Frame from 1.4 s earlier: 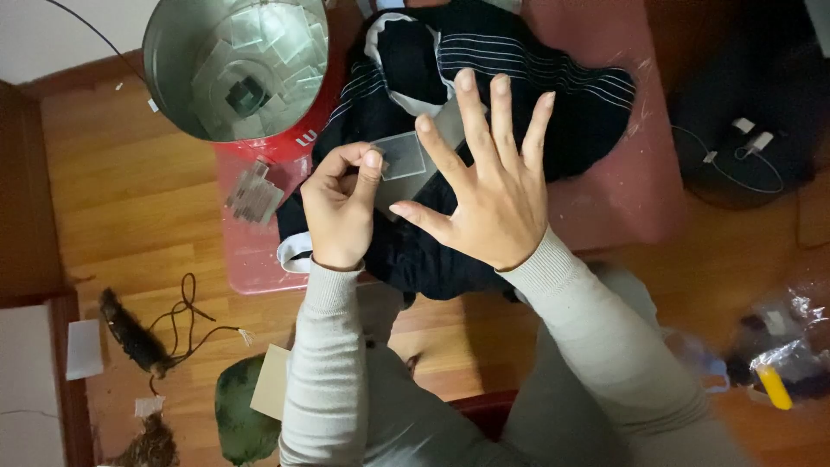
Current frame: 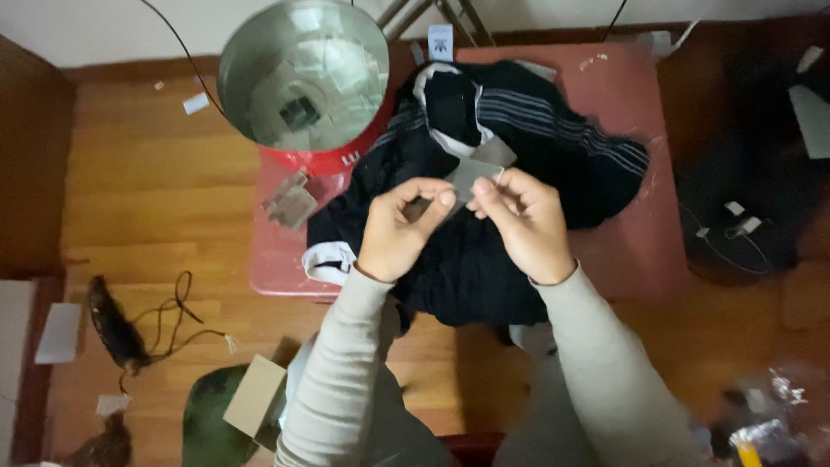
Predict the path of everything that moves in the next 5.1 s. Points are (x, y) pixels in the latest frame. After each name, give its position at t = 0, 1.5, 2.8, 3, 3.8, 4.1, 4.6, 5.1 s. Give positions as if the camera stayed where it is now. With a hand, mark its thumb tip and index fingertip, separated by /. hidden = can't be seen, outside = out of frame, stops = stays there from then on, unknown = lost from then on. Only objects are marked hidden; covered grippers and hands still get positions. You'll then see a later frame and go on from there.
small clear glass square: (472, 183) (486, 196) (461, 210) (465, 203) (469, 193) (465, 197) (467, 188) (469, 190)
left hand: (453, 196)/(454, 190) (453, 225)/(423, 191) (440, 244)/(418, 206) stops
right hand: (480, 186)/(478, 198) (467, 206)/(492, 179) (438, 216)/(471, 198) (437, 207)/(472, 194) (441, 193)/(479, 184) (437, 198)/(475, 189) (444, 195)/(478, 182) (442, 195)/(480, 183)

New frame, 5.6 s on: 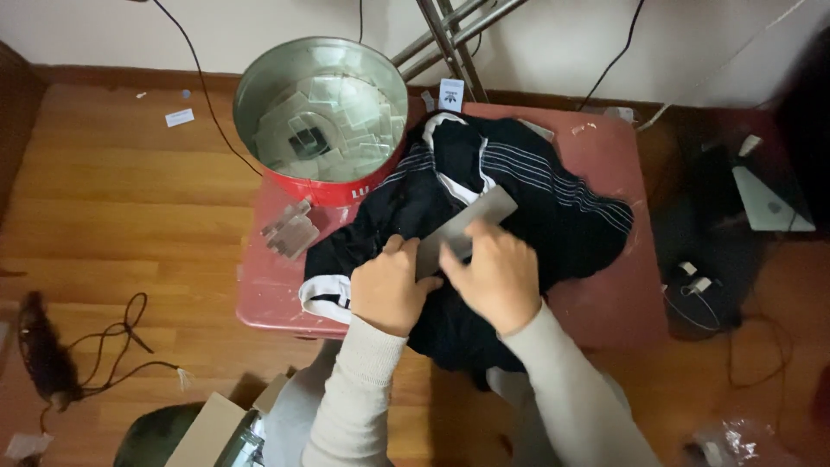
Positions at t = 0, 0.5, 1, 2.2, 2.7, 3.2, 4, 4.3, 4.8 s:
small clear glass square: (460, 245) (452, 258) (459, 251) (454, 253) (451, 257) (456, 248) (466, 238) (467, 240) (471, 231)
right hand: (436, 246)/(469, 240) (432, 263)/(463, 252) (438, 256)/(471, 255) (432, 259)/(463, 250) (432, 257)/(462, 253) (437, 252)/(468, 250) (446, 240)/(474, 237) (446, 244)/(475, 241) (447, 235)/(480, 229)

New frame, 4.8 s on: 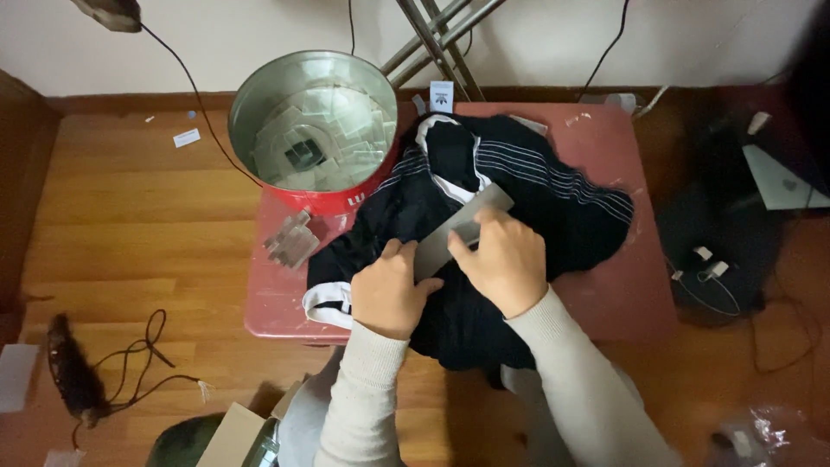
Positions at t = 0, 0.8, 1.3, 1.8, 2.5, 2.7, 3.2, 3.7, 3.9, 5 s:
small clear glass square: (469, 231) (464, 240) (458, 253) (465, 236) (460, 247) (464, 241) (468, 229) (462, 242) (458, 250) (468, 229)
right hand: (446, 236)/(479, 228) (443, 246)/(477, 238) (439, 256)/(470, 251) (441, 241)/(478, 244) (440, 250)/(473, 243) (443, 246)/(474, 244) (451, 234)/(480, 226) (443, 248)/(473, 239) (440, 254)/(471, 247) (448, 232)/(481, 223)

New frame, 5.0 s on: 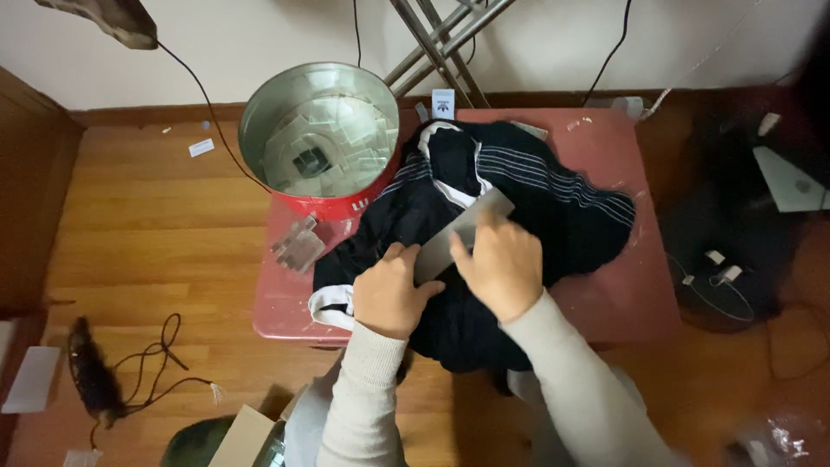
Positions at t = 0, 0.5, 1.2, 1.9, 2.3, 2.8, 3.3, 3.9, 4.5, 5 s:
small clear glass square: (469, 233) (466, 242) (473, 226) (464, 250) (474, 234) (461, 251) (470, 232) (469, 231) (470, 232) (463, 246)
right hand: (450, 236)/(482, 228) (448, 248)/(481, 245) (455, 238)/(484, 234) (449, 254)/(475, 248) (457, 237)/(480, 231) (448, 251)/(469, 248) (457, 236)/(475, 233) (457, 233)/(479, 232) (455, 234)/(476, 230) (449, 250)/(471, 248)

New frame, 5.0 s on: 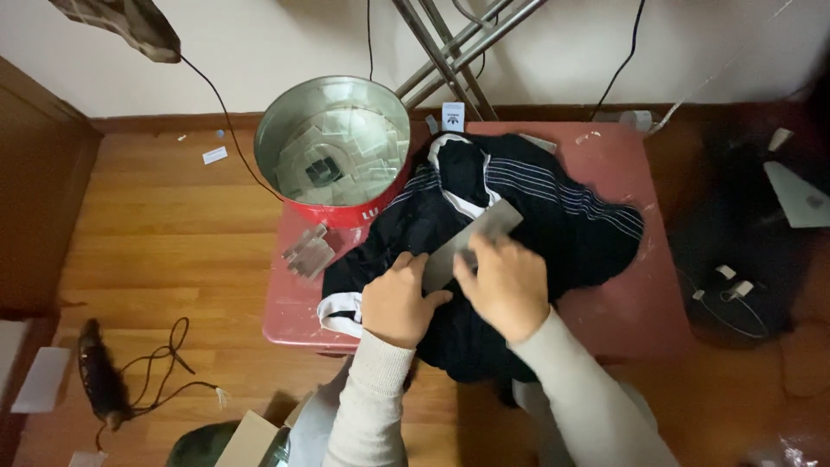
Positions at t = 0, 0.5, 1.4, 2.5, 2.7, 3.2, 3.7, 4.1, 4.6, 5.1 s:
small clear glass square: (469, 254) (464, 266) (459, 268) (486, 243) (488, 236) (479, 253) (480, 247) (481, 260) (496, 228) (512, 233)
left hand: (445, 298)/(424, 260) (445, 299)/(424, 261) (440, 299)/(424, 261) (446, 301)/(422, 261) (445, 299)/(422, 261) (446, 298)/(423, 262) (444, 300)/(421, 260) (444, 304)/(422, 265) (445, 306)/(421, 266) (447, 257)/(451, 243)
right hand: (456, 258)/(478, 257) (451, 267)/(470, 267) (445, 275)/(465, 268) (476, 244)/(492, 242) (475, 238)/(493, 235) (463, 254)/(485, 254) (467, 249)/(485, 250) (467, 263)/(485, 257) (476, 227)/(496, 227) (522, 220)/(494, 226)

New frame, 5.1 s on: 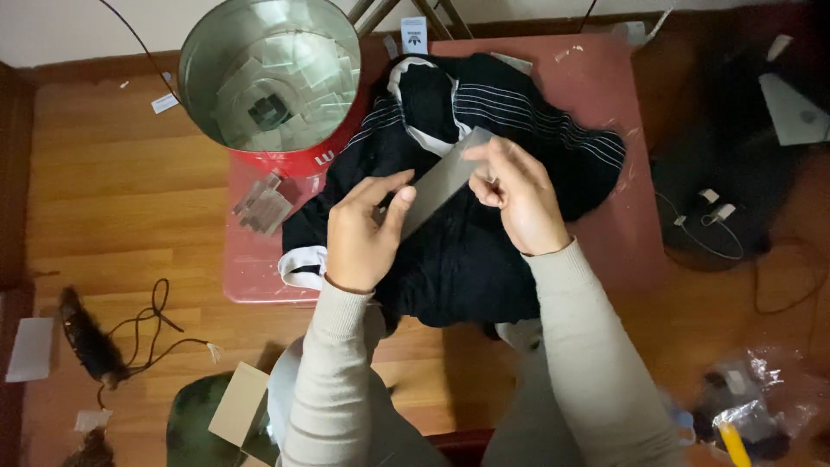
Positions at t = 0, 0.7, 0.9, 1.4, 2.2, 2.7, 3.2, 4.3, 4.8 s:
small clear glass square: (484, 158) (448, 194) (440, 201) (445, 199) (452, 210) (455, 211) (453, 223) (430, 206) (430, 203)
left hand: (410, 191)/(414, 175) (435, 203)/(425, 185) (429, 198)/(423, 185) (442, 219)/(428, 190) (439, 220)/(443, 201) (419, 195)/(428, 198) (443, 223)/(432, 183) (419, 191)/(415, 196) (423, 199)/(424, 191)
right hand: (495, 142)/(464, 151) (450, 181)/(438, 205) (444, 188)/(437, 217) (450, 185)/(436, 211) (456, 193)/(448, 223) (457, 189)/(458, 223) (453, 206)/(448, 236) (450, 187)/(408, 208) (440, 201)/(413, 169)

